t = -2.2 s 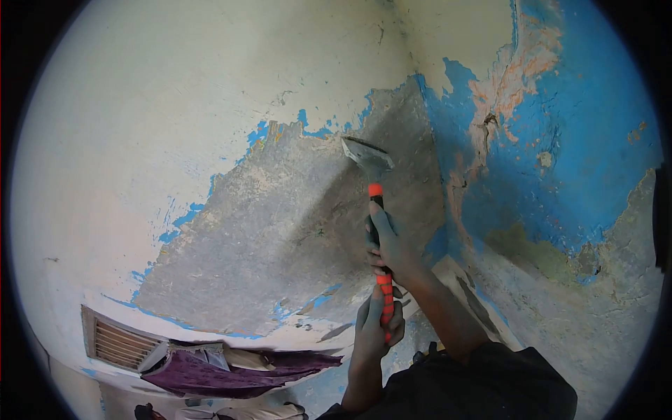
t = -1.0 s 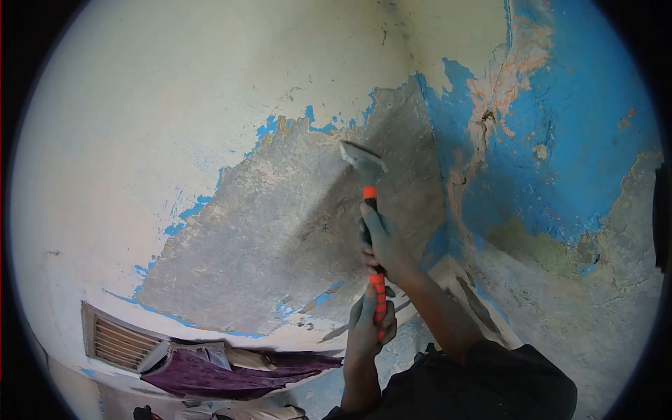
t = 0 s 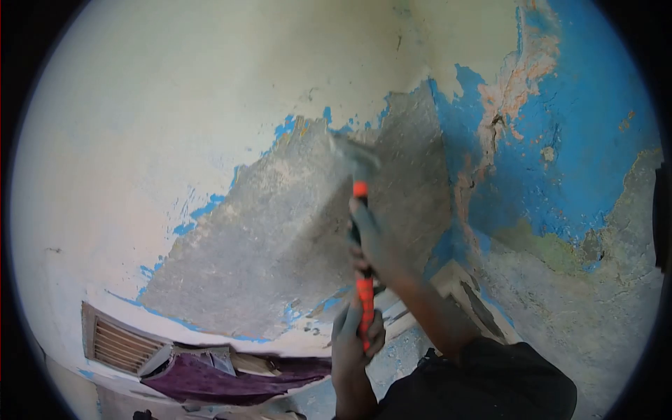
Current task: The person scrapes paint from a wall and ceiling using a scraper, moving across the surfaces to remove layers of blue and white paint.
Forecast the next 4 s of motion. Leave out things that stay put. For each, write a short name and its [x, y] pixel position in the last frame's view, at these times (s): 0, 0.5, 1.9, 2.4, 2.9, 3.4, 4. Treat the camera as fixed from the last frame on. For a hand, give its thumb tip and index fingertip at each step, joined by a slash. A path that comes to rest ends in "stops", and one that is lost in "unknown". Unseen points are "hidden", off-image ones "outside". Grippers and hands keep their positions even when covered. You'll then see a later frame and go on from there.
paint scraper with orange and black handle: [361, 227] [363, 210] [342, 234] [343, 238] [364, 190] [364, 239] [358, 237]
left hand: [352, 299]/[377, 291] [349, 286]/[375, 282] [327, 303]/[356, 310] [326, 310]/[355, 314] [338, 255]/[369, 260] [354, 306]/[385, 300] [345, 302]/[378, 296]
right hand: [352, 207]/[351, 231] [354, 180]/[354, 207] [354, 191]/[337, 225] [352, 191]/[337, 222] [375, 144]/[356, 173] [367, 198]/[356, 231] [357, 194]/[349, 230]

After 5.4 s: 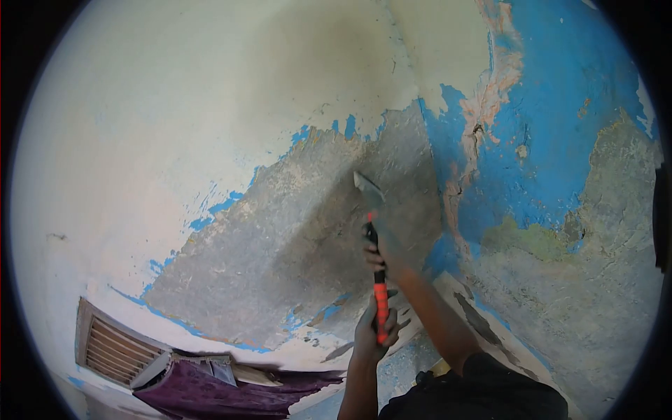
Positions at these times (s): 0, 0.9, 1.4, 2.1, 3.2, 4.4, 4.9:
paint scraper with orange and black handle: [375, 250] [362, 211] [364, 230] [380, 231] [381, 215] [401, 217] [422, 201]
left hand: [371, 298]/[391, 293] [358, 277]/[385, 287] [360, 283]/[385, 293] [384, 278]/[407, 288] [394, 270]/[425, 278] [386, 222]/[403, 222] [410, 188]/[426, 200]
right hand: [376, 213]/[366, 234] [355, 174]/[351, 200] [354, 183]/[353, 209] [357, 194]/[365, 215] [359, 190]/[372, 213] [400, 229]/[398, 230] [447, 258]/[454, 239]

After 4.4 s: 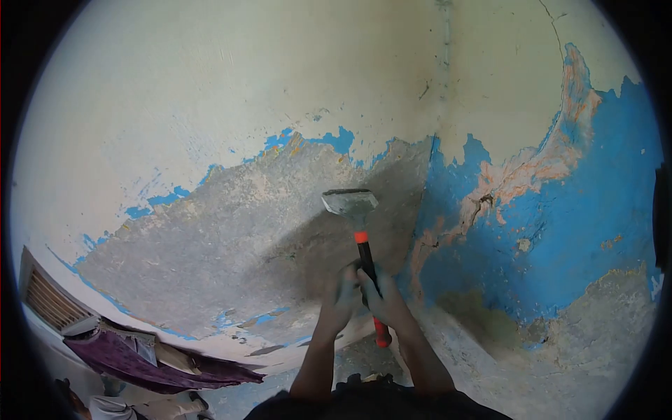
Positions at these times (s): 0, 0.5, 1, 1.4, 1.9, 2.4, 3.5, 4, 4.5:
paint scraper with orange and black handle: [366, 262] [395, 251] [400, 246] [398, 245] [398, 246] [403, 228] [387, 237] [389, 249] [393, 242]
left hand: [349, 268]/[366, 268] [388, 237]/[400, 254] [383, 230]/[404, 253] [383, 221]/[401, 246] [383, 223]/[401, 250] [387, 207]/[406, 238] [366, 217]/[388, 245] [371, 223]/[394, 251] [373, 217]/[397, 248]
right hand: [361, 276]/[359, 274] [401, 315]/[414, 297] [412, 306]/[422, 293] [410, 311]/[421, 295] [410, 311]/[421, 293] [413, 298]/[423, 283] [403, 303]/[413, 287] [405, 312]/[417, 294] [410, 311]/[423, 291]

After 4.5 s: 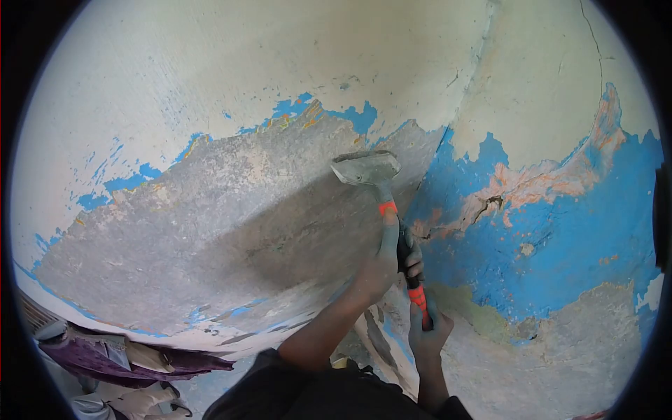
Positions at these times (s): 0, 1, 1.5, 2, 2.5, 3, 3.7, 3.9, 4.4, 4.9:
paint scraper with orange and black handle: [399, 237] [381, 246] [382, 234] [372, 246] [389, 217] [391, 246] [390, 229] [393, 227] [376, 245] [380, 243]
left hand: [387, 211]/[407, 245] [371, 217]/[389, 252] [373, 200]/[388, 240] [358, 214]/[377, 252] [378, 180]/[395, 226] [384, 209]/[399, 247] [386, 196]/[400, 235] [385, 193]/[399, 235] [366, 199]/[386, 241] [362, 209]/[389, 249]
right hand: [410, 309]/[424, 288] [389, 317]/[403, 297] [383, 313]/[397, 294] [377, 315]/[391, 298] [387, 304]/[402, 285] [398, 315]/[410, 297] [394, 304]/[408, 286] [393, 306]/[407, 288] [385, 311]/[399, 292] [397, 318]/[409, 300]

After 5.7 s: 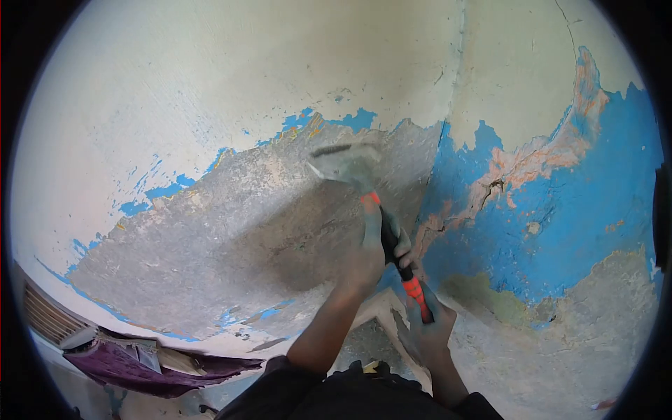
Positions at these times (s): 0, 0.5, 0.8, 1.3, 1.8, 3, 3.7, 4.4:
paint scraper with orange and black handle: [385, 231] [380, 233] [374, 236] [408, 238] [417, 222] [413, 209] [405, 223] [415, 195]
left hand: [364, 196]/[393, 232] [357, 195]/[386, 232] [346, 195]/[378, 233] [399, 203]/[413, 239] [413, 185]/[428, 220] [398, 179]/[420, 206] [385, 193]/[413, 221] [402, 158]/[426, 194]
right hand: [407, 301]/[418, 280] [403, 304]/[416, 282] [396, 302]/[407, 280] [412, 301]/[422, 286] [424, 292]/[432, 276] [432, 271]/[442, 250] [425, 282]/[436, 259] [430, 271]/[438, 253]

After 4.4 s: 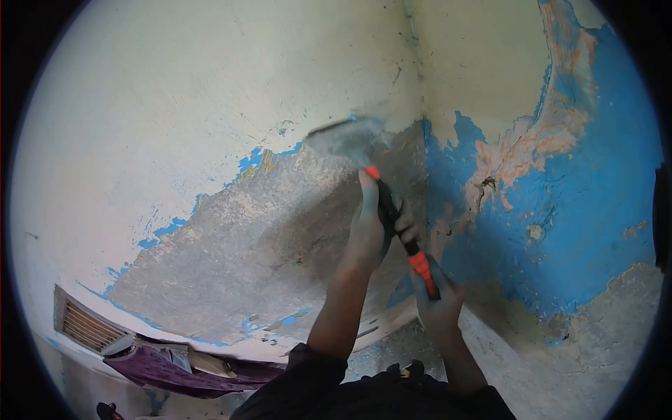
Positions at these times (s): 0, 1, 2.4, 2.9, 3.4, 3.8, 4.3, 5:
paint scraper with orange and black handle: [390, 207] [416, 216] [433, 240] [438, 211] [430, 237] [423, 214] [437, 225] [452, 224]
left hand: [359, 175]/[394, 206] [401, 189]/[426, 208] [425, 265]/[427, 271] [423, 241]/[422, 213] [409, 286]/[408, 267] [406, 264]/[406, 250] [410, 272]/[412, 269] [416, 283]/[416, 270]
right hand: [420, 283]/[429, 264] [425, 291]/[432, 274] [441, 298]/[432, 291] [440, 220]/[434, 217] [425, 228]/[421, 233] [421, 199]/[418, 206] [436, 215]/[429, 218] [462, 209]/[449, 212]

